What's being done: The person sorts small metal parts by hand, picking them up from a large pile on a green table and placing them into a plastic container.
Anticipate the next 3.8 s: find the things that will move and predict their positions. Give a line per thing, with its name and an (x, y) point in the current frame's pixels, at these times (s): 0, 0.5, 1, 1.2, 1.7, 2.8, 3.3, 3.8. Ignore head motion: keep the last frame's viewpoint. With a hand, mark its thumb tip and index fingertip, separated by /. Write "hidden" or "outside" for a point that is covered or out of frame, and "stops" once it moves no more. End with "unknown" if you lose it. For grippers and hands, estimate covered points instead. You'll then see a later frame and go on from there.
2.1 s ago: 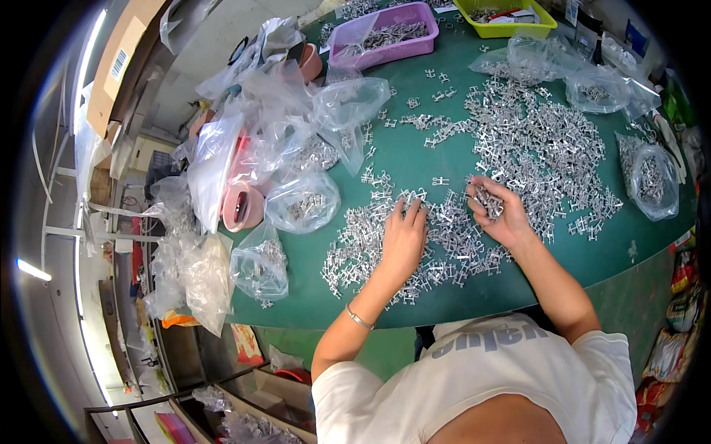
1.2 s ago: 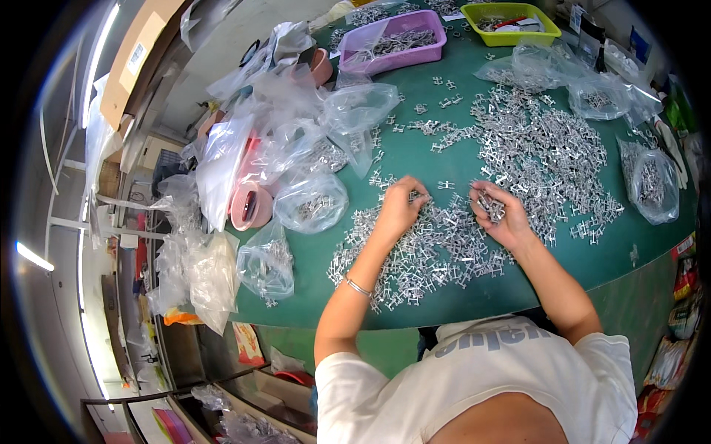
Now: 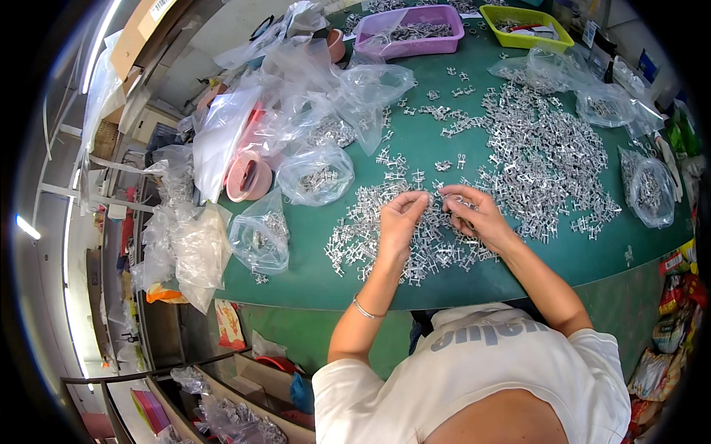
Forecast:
handful of small metal parts: (465, 213) (480, 202) (478, 198) (473, 201) (491, 188) (477, 200) stops
small tangled metal clip piece: (442, 165) (442, 165) (442, 165) (442, 165) (441, 158) (451, 194) (459, 192) hidden
left hand: (426, 198)/(427, 194) (401, 168)/(391, 152) (422, 166)/(419, 166) (452, 184)/(453, 182) (444, 165)/(436, 157) (449, 207)/(451, 183) (452, 203)/(453, 193) (423, 209)/(422, 203)
right hand: (450, 202)/(440, 194) (479, 178)/(475, 187) (476, 178)/(463, 173) (468, 181)/(459, 177) (491, 168)/(483, 164) (460, 194)/(457, 186) (465, 187)/(462, 194) (473, 178)/(464, 184)

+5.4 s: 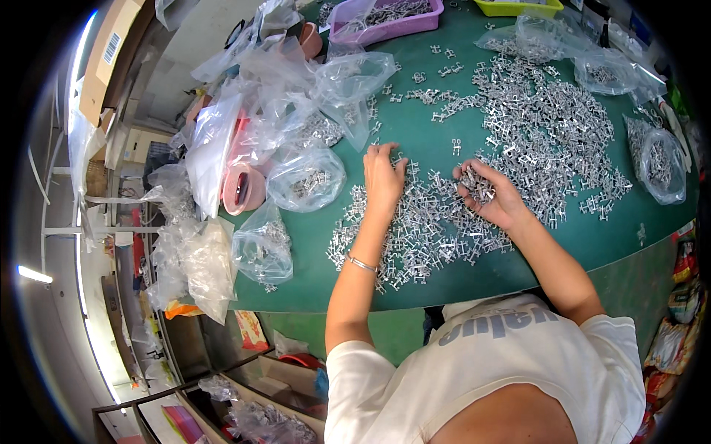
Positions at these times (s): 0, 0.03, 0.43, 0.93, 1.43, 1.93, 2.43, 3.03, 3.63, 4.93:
handful of small metal parts: (477, 185) (476, 185) (474, 186) (479, 178) (485, 174) (472, 192) (481, 184) (478, 185) (479, 181) (498, 164)
left hand: (401, 159)/(396, 148) (397, 158)/(392, 149) (450, 175)/(445, 160) (432, 209)/(423, 186) (421, 203)/(421, 195) (449, 190)/(447, 181) (427, 181)/(427, 172) (415, 175)/(413, 166) (418, 181)/(411, 166) (379, 193)/(397, 202)
right hand: (475, 163)/(468, 169) (475, 164)/(468, 170) (474, 163)/(458, 157) (479, 159)/(470, 151) (483, 155)/(475, 148) (464, 178)/(454, 170) (476, 170)/(468, 156) (467, 173)/(462, 161) (476, 166)/(467, 154) (500, 146)/(490, 136)

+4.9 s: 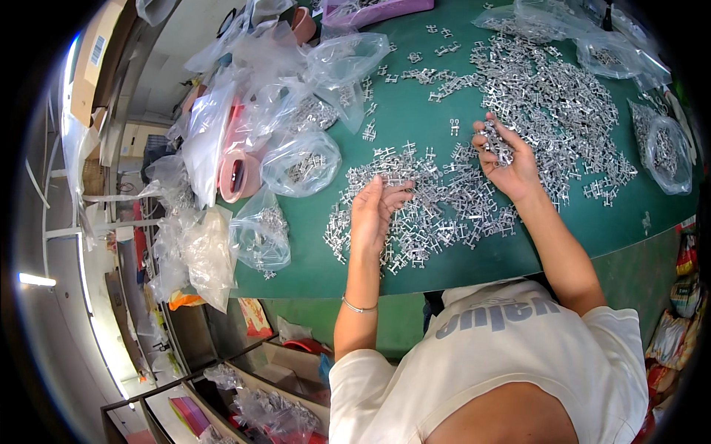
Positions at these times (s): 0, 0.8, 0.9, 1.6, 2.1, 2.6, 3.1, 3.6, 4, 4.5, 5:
handful of small metal parts: (497, 144) (493, 148) (493, 146) (493, 148) (490, 149) (489, 150) (489, 150) (489, 149) (489, 151) (488, 151) (474, 168)
left hand: (374, 176)/(392, 185) (411, 207)/(391, 188) (440, 215)/(424, 192) (394, 179)/(387, 164) (406, 180)/(399, 167) (356, 179)/(361, 169) (361, 184)/(359, 169) (362, 187)/(354, 175) (350, 182)/(350, 178) (347, 188)/(350, 179) (373, 194)/(373, 185)
right hand: (499, 126)/(488, 116) (495, 127)/(483, 119) (494, 128)/(482, 119) (495, 127)/(483, 117) (492, 128)/(480, 120) (492, 130)/(477, 121) (491, 130)/(478, 122) (491, 130)/(477, 122) (491, 130)/(476, 122) (490, 131)/(476, 123) (463, 156)/(454, 145)

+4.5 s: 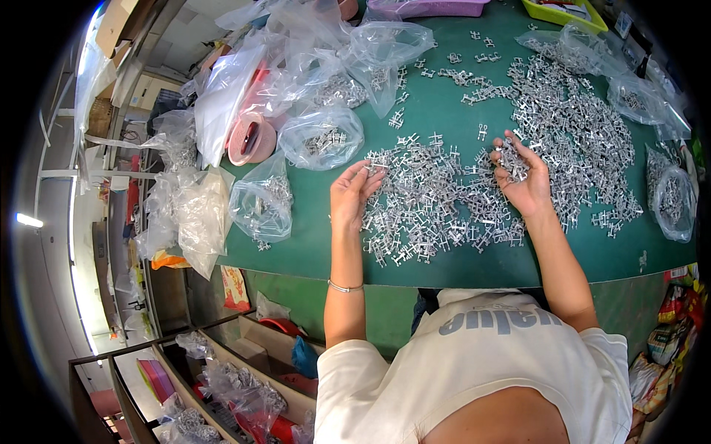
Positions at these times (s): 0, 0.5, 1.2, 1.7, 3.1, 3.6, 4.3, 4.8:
handful of small metal parts: (512, 162) (498, 175) (479, 197) (484, 195) (481, 191) (588, 202) hidden hidden
left hand: (365, 170)/(369, 162) (393, 180)/(394, 171) (444, 201)/(444, 184) (452, 210)/(452, 197) (427, 180)/(426, 172) (456, 208)/(460, 197) (456, 224)/(458, 212) (461, 224)/(463, 212)
right hand: (518, 143)/(505, 132) (489, 160)/(482, 149) (465, 196)/(457, 193) (465, 189)/(462, 183) (481, 176)/(467, 165) (594, 188)/(584, 172) (661, 208)/(675, 198) (654, 205)/(662, 207)

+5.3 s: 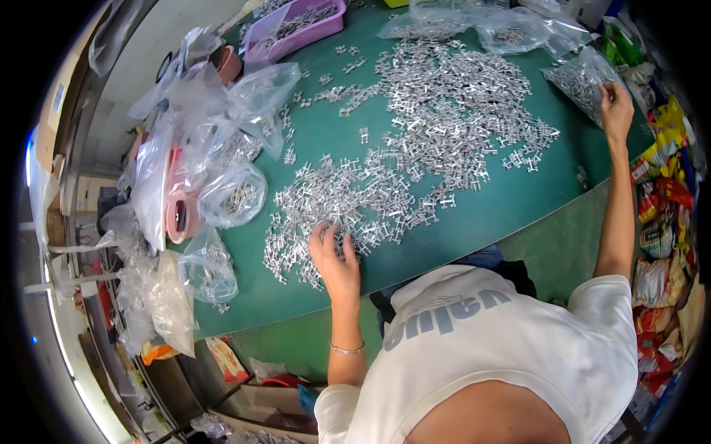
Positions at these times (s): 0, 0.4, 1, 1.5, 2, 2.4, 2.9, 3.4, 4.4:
clear plastic bag of metal parts: (584, 84) (576, 98) stops
tangled cluster of metal clips: hidden hidden hidden (398, 203) (389, 204) (382, 205) (390, 201) (389, 206) (386, 211)
left hand: (346, 236)/(338, 225) (348, 250)/(329, 237) (346, 246)/(332, 231) (402, 213)/(389, 185) (388, 211)/(376, 190) (383, 211)/(368, 191) (392, 212)/(383, 198) (389, 216)/(385, 197) (385, 224)/(379, 198)
right hand: (601, 84)/(604, 86) (561, 103)/(564, 94) (412, 180)/(411, 174) (413, 189)/(409, 195) (408, 192)/(399, 195) (406, 180)/(397, 185) (397, 191)/(395, 193) (393, 193)/(399, 196) (398, 200)/(399, 205)

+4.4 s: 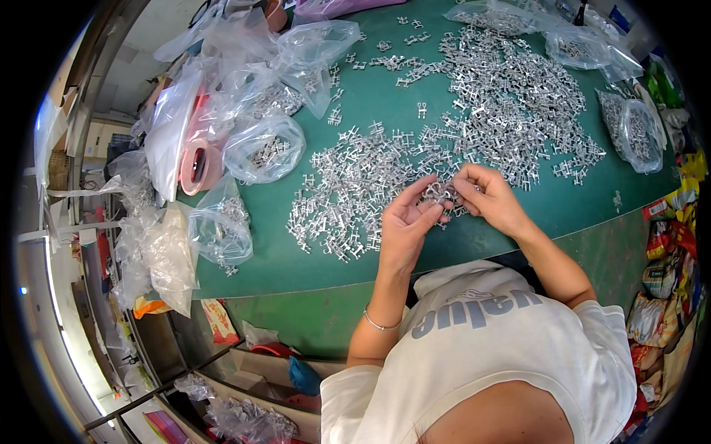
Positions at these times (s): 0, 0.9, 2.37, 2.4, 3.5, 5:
tangled cluster of metal clips: (440, 193) (444, 196) (440, 192) (438, 192) (433, 191) (466, 210)
left hand: (439, 206)/(434, 178) (441, 205)/(434, 183) (417, 198)/(421, 187) (415, 197)/(419, 185) (425, 202)/(421, 185) (445, 202)/(462, 195)
right hand: (454, 184)/(452, 189) (454, 187)/(459, 191) (451, 195)/(450, 190) (451, 194)/(450, 189) (441, 202)/(440, 199) (489, 171)/(459, 179)

